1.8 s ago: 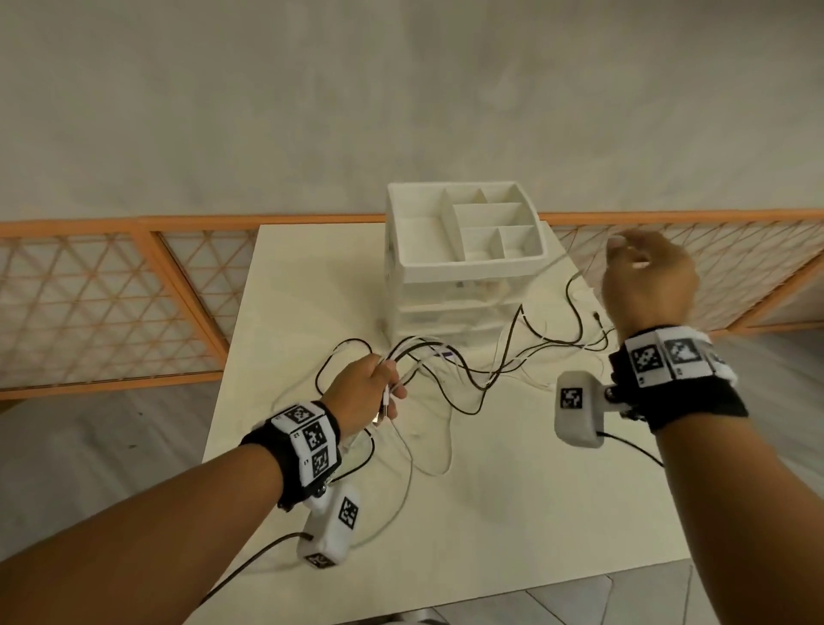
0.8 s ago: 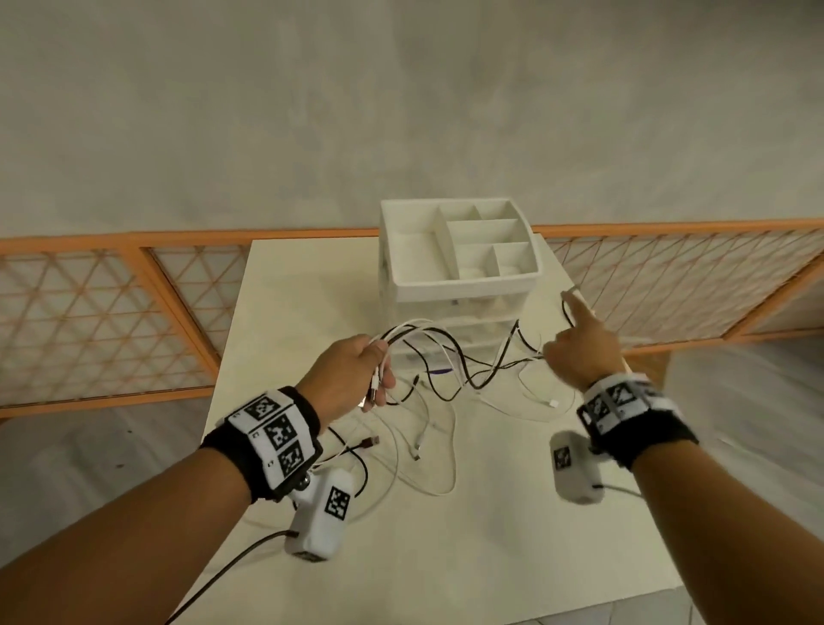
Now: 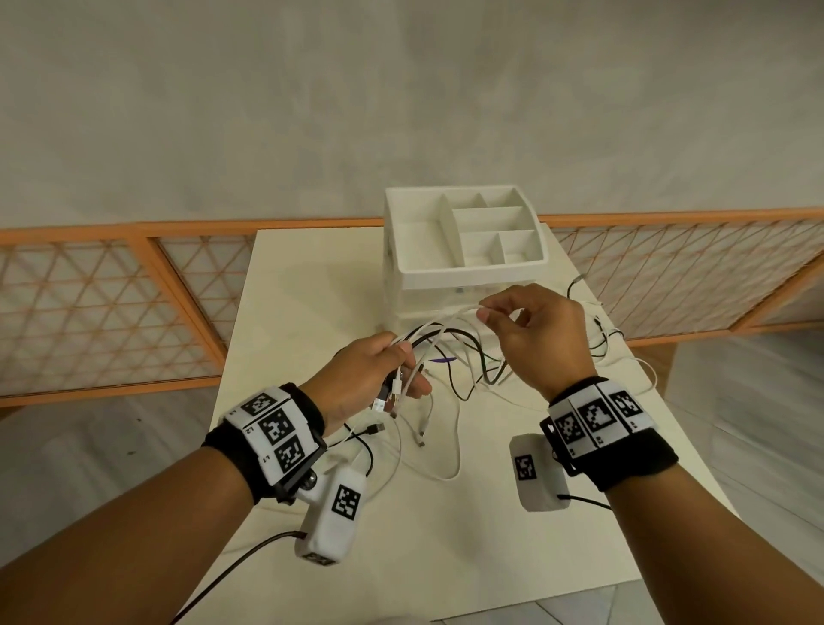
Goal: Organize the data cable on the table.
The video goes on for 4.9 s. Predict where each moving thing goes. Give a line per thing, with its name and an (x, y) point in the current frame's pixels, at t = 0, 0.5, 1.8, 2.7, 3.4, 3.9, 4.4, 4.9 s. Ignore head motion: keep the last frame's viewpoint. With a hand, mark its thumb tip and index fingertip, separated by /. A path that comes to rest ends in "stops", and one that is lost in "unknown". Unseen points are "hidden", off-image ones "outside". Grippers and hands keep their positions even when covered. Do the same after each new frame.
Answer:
bundle of black and white data cables: (444, 345) (439, 363) (416, 411) (431, 387) (442, 387) (434, 354) (442, 354) (443, 367)
left hand: (404, 344)/(413, 364) (425, 362)/(428, 378) (366, 454)/(359, 452) (360, 374)/(366, 398) (361, 372)/(367, 392) (409, 345)/(409, 373) (377, 328)/(382, 353) (355, 330)/(354, 360)
right hand: (485, 308)/(484, 307) (451, 366)/(448, 306) (449, 408)/(466, 414) (415, 492)/(416, 451) (588, 266)/(587, 258) (451, 337)/(452, 345) (522, 365)/(529, 374) (608, 265)/(632, 238)

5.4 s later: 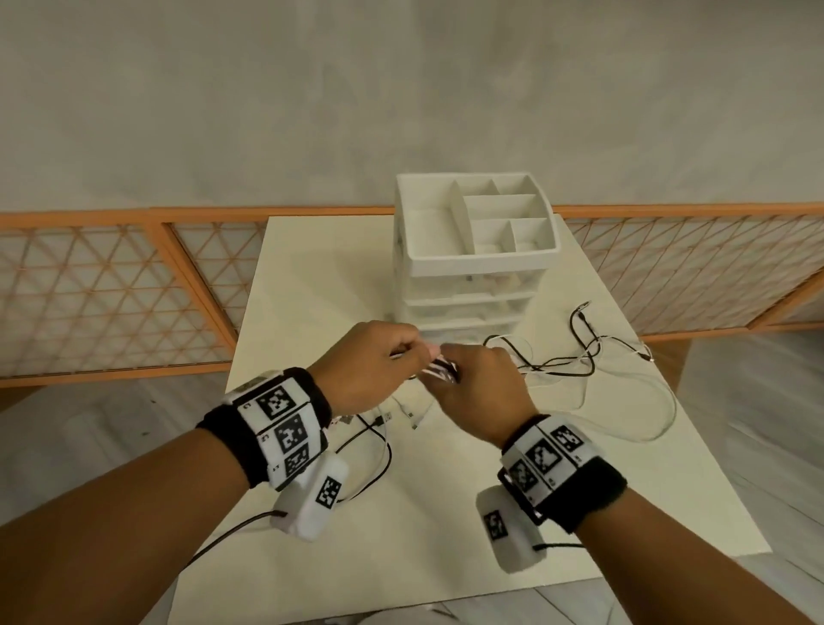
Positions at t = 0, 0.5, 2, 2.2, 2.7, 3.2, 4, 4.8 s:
bundle of black and white data cables: (439, 367) (448, 381) (450, 360) (442, 366) (426, 344) (436, 343) (455, 368) (462, 390)
left hand: (434, 344)/(413, 374) (361, 413)/(350, 435) (375, 328)/(363, 352) (352, 334)/(341, 357) (406, 334)/(397, 354) (399, 324)/(401, 346) (416, 327)/(416, 365) (400, 439)/(387, 449)
right hand: (420, 378)/(433, 378) (495, 414)/(505, 348) (608, 192)/(608, 211) (615, 209)/(613, 221) (439, 373)/(425, 331) (486, 306)/(485, 309) (494, 411)/(510, 423) (459, 413)/(468, 371)

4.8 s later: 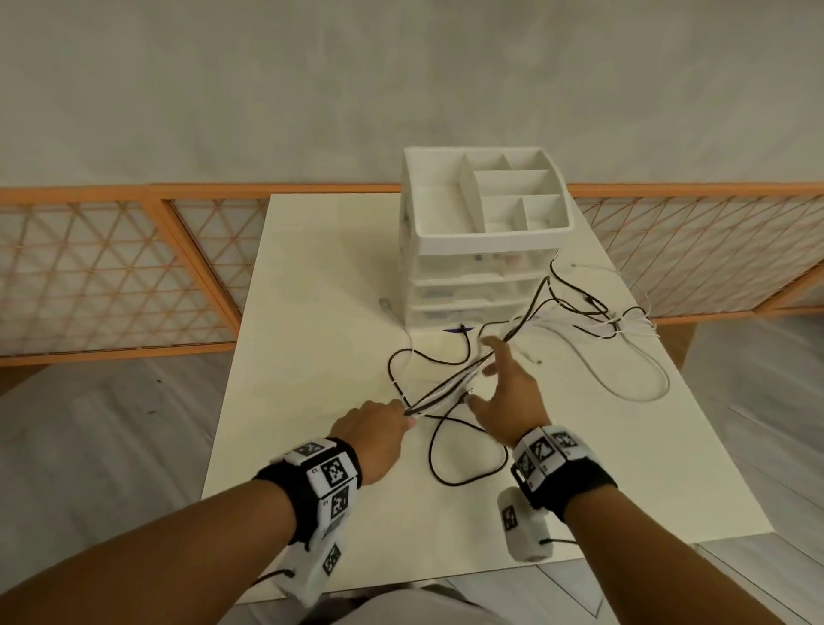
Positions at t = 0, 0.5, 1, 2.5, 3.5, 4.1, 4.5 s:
bundle of black and white data cables: (470, 371) (477, 354) (461, 324) (454, 358) (466, 372) (450, 326) (479, 347)
left hand: (407, 420)/(394, 429) (417, 351)/(408, 373) (438, 305)/(435, 335) (398, 342)/(378, 376) (407, 377)/(395, 399) (439, 325)/(438, 346) (435, 337)/(427, 359)
right hand: (466, 395)/(476, 353) (457, 411)/(456, 413) (483, 298)/(480, 302) (492, 374)/(497, 370) (524, 323)/(531, 331) (459, 336)/(466, 344) (540, 265)/(539, 283)

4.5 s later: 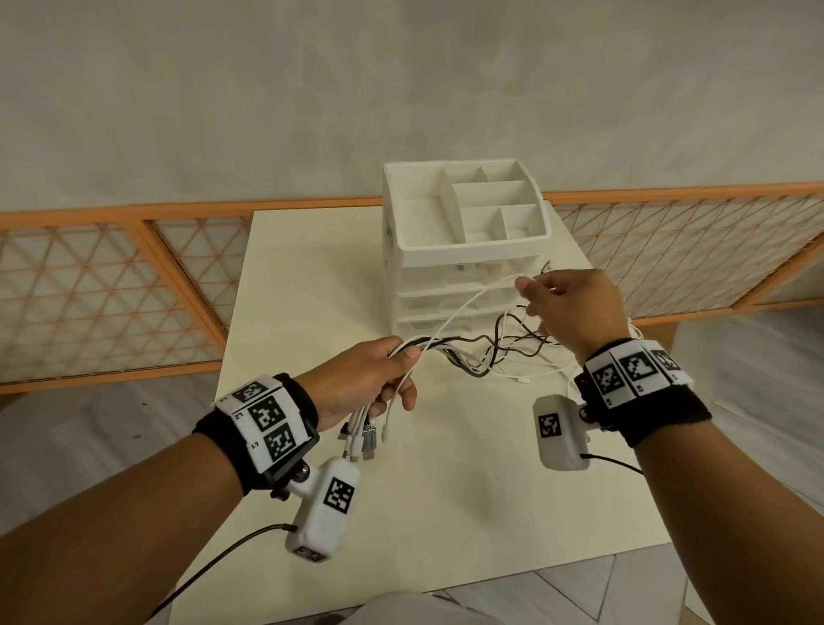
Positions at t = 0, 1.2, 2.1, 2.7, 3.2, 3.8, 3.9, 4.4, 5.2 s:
bundle of black and white data cables: (463, 356) (434, 348) (421, 393) (419, 381) (399, 368) (406, 361) (419, 357) (420, 379) (441, 351)
left hand: (419, 348)/(412, 370) (420, 326)/(417, 370) (419, 407)/(414, 406) (401, 369)/(408, 360) (395, 330)/(423, 356) (402, 305)/(397, 348) (436, 325)/(407, 354) (400, 327)/(373, 340) (416, 336)/(407, 370)
right hand: (519, 273)/(519, 291) (422, 384)/(421, 349) (420, 436)/(409, 353) (408, 400)/(392, 346) (405, 369)/(391, 341) (409, 363)/(409, 346) (412, 368)/(421, 369) (415, 392)/(426, 393) (456, 359)/(450, 348)

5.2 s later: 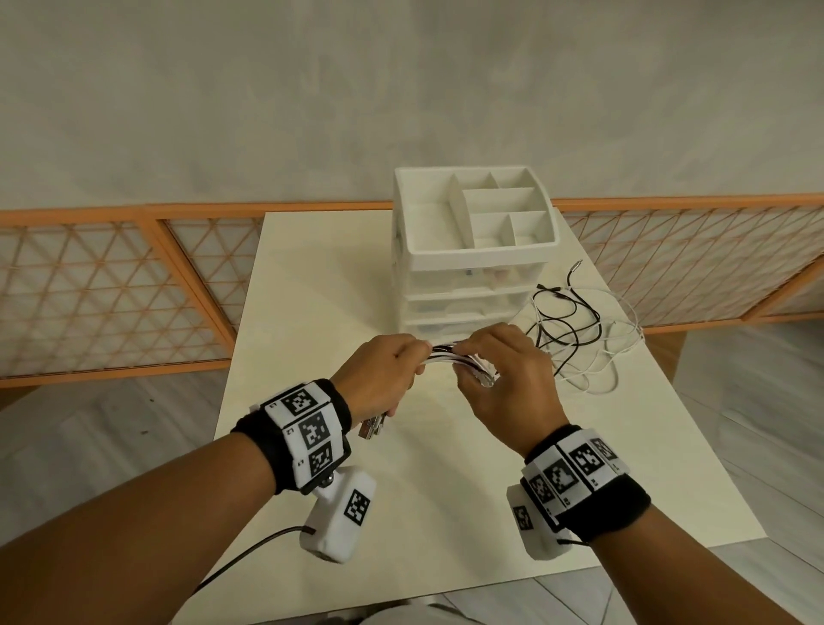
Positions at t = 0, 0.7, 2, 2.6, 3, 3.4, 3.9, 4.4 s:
bundle of black and white data cables: (448, 354) (441, 360) (457, 323) (437, 310) (453, 329) (424, 325) (424, 312) (415, 316)
left hand: (424, 339)/(415, 372) (427, 332)/(416, 372) (364, 220)/(361, 260) (308, 221)/(317, 258) (336, 276)/(321, 323) (315, 234)/(322, 272) (330, 197)/(335, 239) (336, 213)/(339, 257)
right hand: (463, 363)/(458, 351) (446, 368)/(443, 364) (532, 393)/(535, 397) (563, 362)/(564, 360) (615, 242)/(594, 262) (528, 439)/(512, 394) (505, 416)/(497, 435) (433, 389)/(462, 407)

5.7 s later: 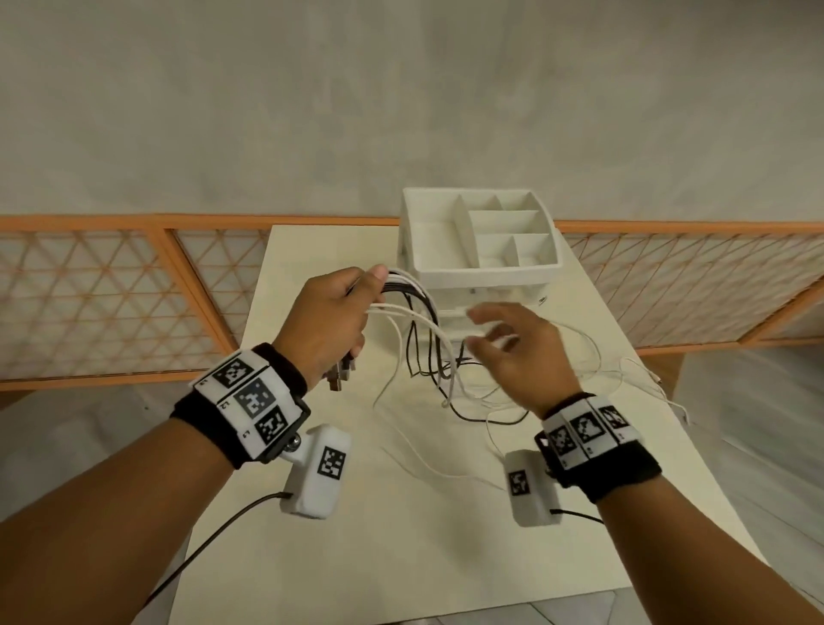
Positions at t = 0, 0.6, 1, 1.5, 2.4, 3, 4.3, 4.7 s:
bundle of black and white data cables: (435, 338) (436, 328) (433, 346) (426, 356) (433, 349) (449, 318) (453, 298) (466, 318)
left hand: (380, 265)/(377, 310) (348, 244)/(343, 276) (408, 297)/(397, 326) (417, 319)/(412, 339) (430, 344)/(423, 349) (372, 230)/(366, 279) (365, 289)/(374, 314) (364, 345)/(361, 381)
right hand: (474, 342)/(472, 318) (538, 400)/(539, 361) (434, 314)/(436, 308) (427, 369)/(430, 371) (438, 344)/(438, 337) (563, 381)/(555, 384) (529, 304)/(507, 285) (550, 297)/(523, 274)

